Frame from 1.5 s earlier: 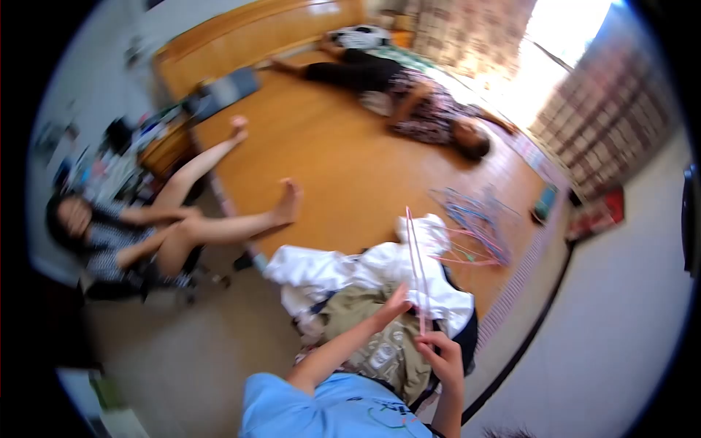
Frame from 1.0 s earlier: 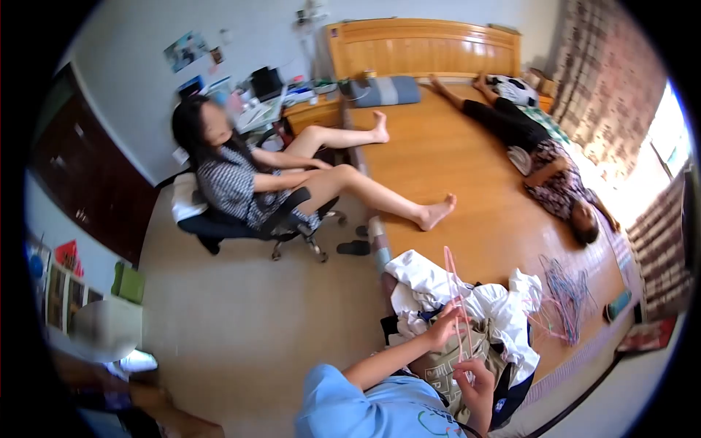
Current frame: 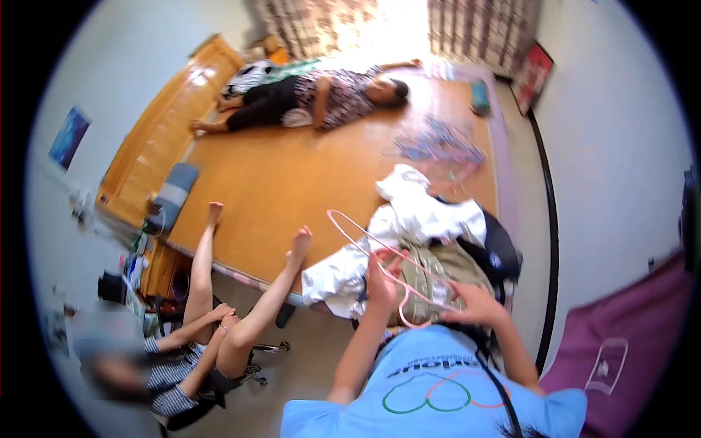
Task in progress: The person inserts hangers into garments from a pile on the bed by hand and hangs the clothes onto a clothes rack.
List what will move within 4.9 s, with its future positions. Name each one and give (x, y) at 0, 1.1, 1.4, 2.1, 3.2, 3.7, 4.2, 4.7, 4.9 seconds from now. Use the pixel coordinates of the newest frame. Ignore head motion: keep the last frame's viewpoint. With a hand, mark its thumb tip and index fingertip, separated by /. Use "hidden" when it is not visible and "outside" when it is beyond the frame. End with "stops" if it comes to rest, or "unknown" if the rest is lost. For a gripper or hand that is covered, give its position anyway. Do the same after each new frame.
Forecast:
pink wire hanger: (394, 272) (478, 322) (478, 315) (495, 305) (507, 265) (458, 301) (444, 303) (416, 312) (403, 327)
olive green printed T-shirt: (438, 280) (430, 297) (425, 305) (436, 289) (433, 290) (429, 297) (425, 293) (382, 320) (378, 340)
left hand: (370, 254)/(384, 249) (391, 312)/(382, 312) (380, 333)/(369, 337) (397, 263)/(396, 262) (400, 279)/(398, 276) (399, 292)/(393, 288) (403, 295)/(404, 286) (366, 326)/(363, 314) (356, 351)/(343, 347)
right hand: (443, 321)/(450, 284) (487, 359)/(508, 350) (489, 352)/(510, 343) (503, 324)/(517, 327) (533, 303)/(550, 279) (498, 326)/(504, 295) (473, 320)/(472, 298) (449, 331)/(434, 312) (442, 339)/(424, 324)

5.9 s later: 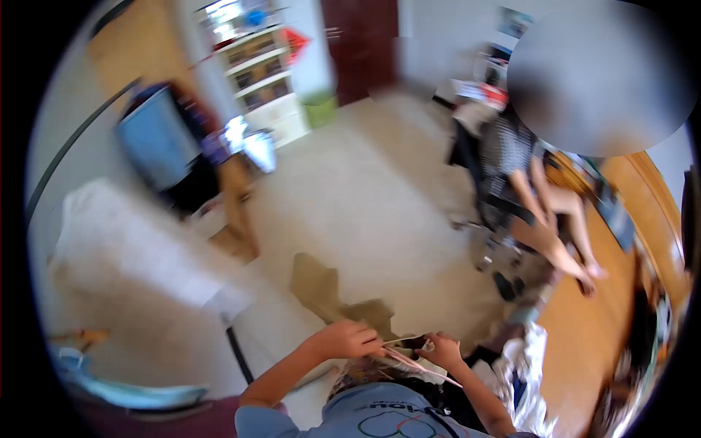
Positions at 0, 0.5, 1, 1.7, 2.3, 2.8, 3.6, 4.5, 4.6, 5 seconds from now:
pink wire hanger: (405, 360) (269, 285) (246, 197) (191, 162) (149, 155) (91, 131) hidden hidden hidden hidden
olive green printed T-shirt: (340, 307) (246, 300) (263, 233) (216, 178) (176, 164) (122, 198) (143, 248) (167, 222) hidden hidden
left hand: (380, 352)/(372, 344) (239, 321)/(240, 316) (236, 217)/(235, 221) (186, 166)/(183, 169) (160, 177)/(162, 180) (109, 124)/(111, 127) (100, 157)/(97, 162) (293, 196)/(298, 199) (319, 186)/(324, 184) (328, 254)/(337, 260)
right hand: (418, 351)/(425, 340) (309, 242)/(306, 226) (261, 166)/(261, 165) (208, 143)/(205, 139) (151, 135)/(149, 132) (83, 147)/(83, 151) (73, 192)/(68, 195) (219, 243)/(215, 254) (238, 254)/(237, 262) (264, 305)/(264, 306)

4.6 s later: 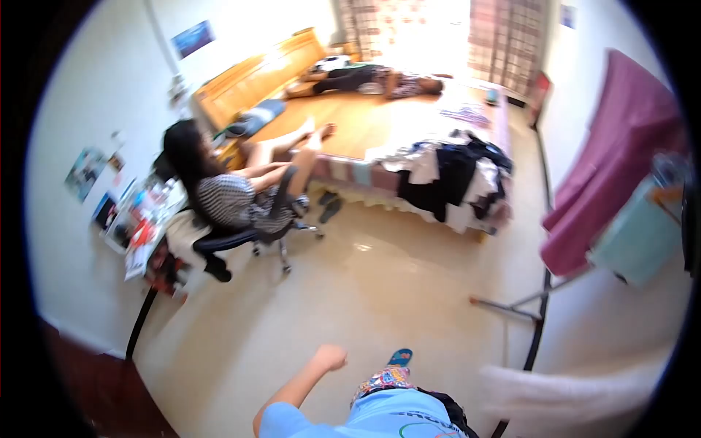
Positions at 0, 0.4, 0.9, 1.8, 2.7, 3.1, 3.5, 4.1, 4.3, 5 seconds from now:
green wire hanger: hidden hidden hidden (463, 110) (468, 124) (480, 113) (488, 123) (489, 99) (483, 88) (468, 102)
white and navy shirt with red collar: hidden hidden (438, 124) (437, 125) (433, 135) (444, 121) (456, 121) (440, 33) (450, 41) (459, 120)
left hand: (347, 362)/(340, 360) (436, 269)/(432, 265) (451, 176)/(446, 175) (454, 144)/(449, 141) (451, 149)/(445, 145) (461, 140)/(458, 138) (471, 144)/(464, 145) (433, 24)/(436, 28) (451, 56)/(449, 54) (453, 147)/(447, 145)
right hand: (478, 404)/(484, 401) (494, 346)/(492, 349) (514, 243)/(514, 248) (483, 131)/(485, 130) (487, 135)/(488, 133) (510, 138)/(512, 137) (499, 158)/(506, 160) (494, 133)/(498, 133) (492, 123)/(495, 122) (494, 131)/(497, 127)

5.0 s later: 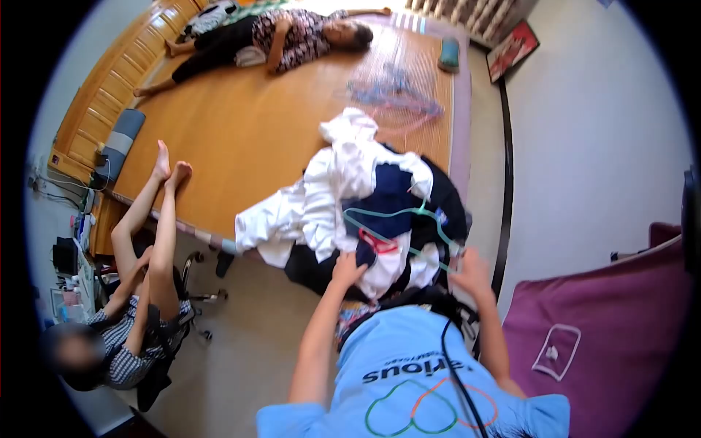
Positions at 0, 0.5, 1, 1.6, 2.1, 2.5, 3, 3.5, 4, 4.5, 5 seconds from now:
green wire hanger: (407, 228) (441, 249) (431, 242) (515, 226) (564, 198) (550, 59) (477, 107) (423, 115) (468, 145) (429, 114) (329, 47)
white and navy shirt with red collar: (381, 224) (384, 226) (386, 218) (413, 182) (480, 166) (403, 81) (324, 162) (412, 142) (441, 135) (505, 192) (323, 186)
left hand: (364, 267)/(354, 254) (374, 274)/(377, 268) (380, 233)/(370, 230) (454, 140)/(443, 134) (509, 92)/(483, 79) unknown
right hand: (451, 272)/(463, 257) (479, 290)/(489, 274) (456, 280)/(472, 273) (511, 290)/(531, 281) (537, 264)/(564, 259) (563, 173)/(593, 167) (489, 216)/(522, 194) (484, 186)/(473, 185) (512, 215)/(493, 211) (540, 164)/(489, 158) (372, 190)/(366, 177)

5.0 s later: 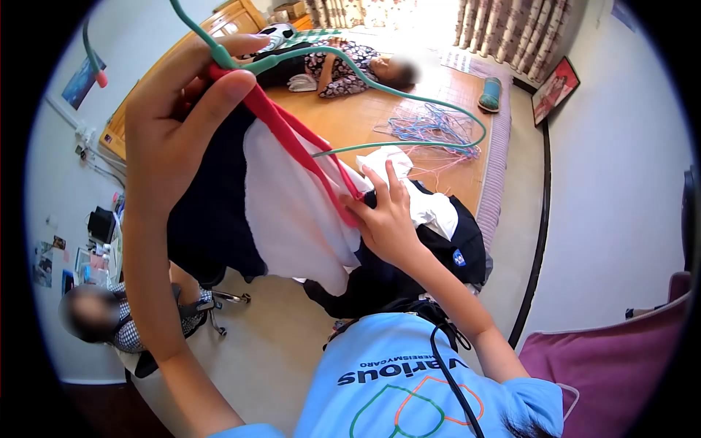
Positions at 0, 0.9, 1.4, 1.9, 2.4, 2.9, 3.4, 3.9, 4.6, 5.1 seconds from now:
green wire hanger: (323, 93) (229, 245) (248, 270) (235, 265) (261, 273) (243, 318) (207, 337) (205, 364) outside outside
white and navy shirt with red collar: (285, 203) (320, 255) (302, 262) (291, 262) (315, 279) (322, 292) (316, 309) (278, 316) (279, 389) outside
left hand: (244, 78)/(251, 42) (199, 263)/(195, 264) (252, 287)/(236, 286) (223, 303)/(215, 300) (259, 284)/(253, 285) (241, 330)/(234, 317) (233, 349)/(212, 335) (201, 384)/(193, 392) outside outside
right hand: (358, 217)/(352, 205) (372, 188)/(381, 187) (299, 213)/(298, 205) (304, 204)/(302, 197) (297, 260)/(290, 241) (349, 267)/(301, 236) (324, 288)/(326, 282) (246, 301)/(253, 298) (234, 386)/(225, 384) outside

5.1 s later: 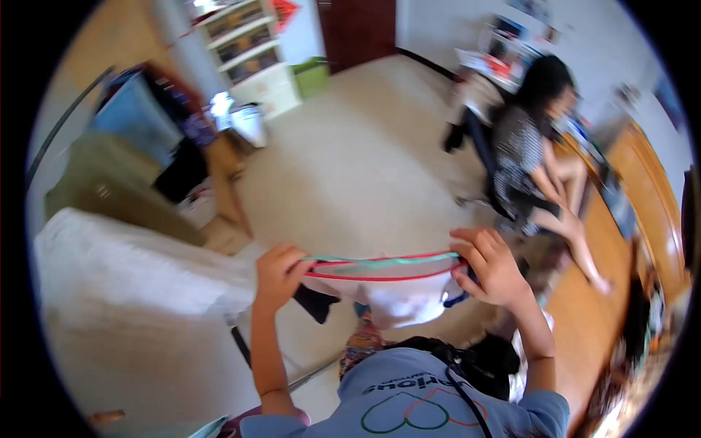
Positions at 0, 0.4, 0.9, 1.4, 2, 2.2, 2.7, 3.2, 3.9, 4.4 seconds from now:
green wire hanger: (383, 262) (199, 176) (158, 82) (81, 137) (42, 184) (47, 189) hidden hidden hidden hidden
white and navy shirt with red collar: (389, 293) (265, 238) (207, 152) (138, 180) (87, 210) (93, 209) hidden hidden hidden hidden
left hand: (310, 263)/(305, 262) (179, 228)/(165, 212) (164, 79)/(172, 71) unknown
right hand: (459, 270)/(461, 250) (261, 165)/(265, 158) (190, 72)/(197, 80) unknown

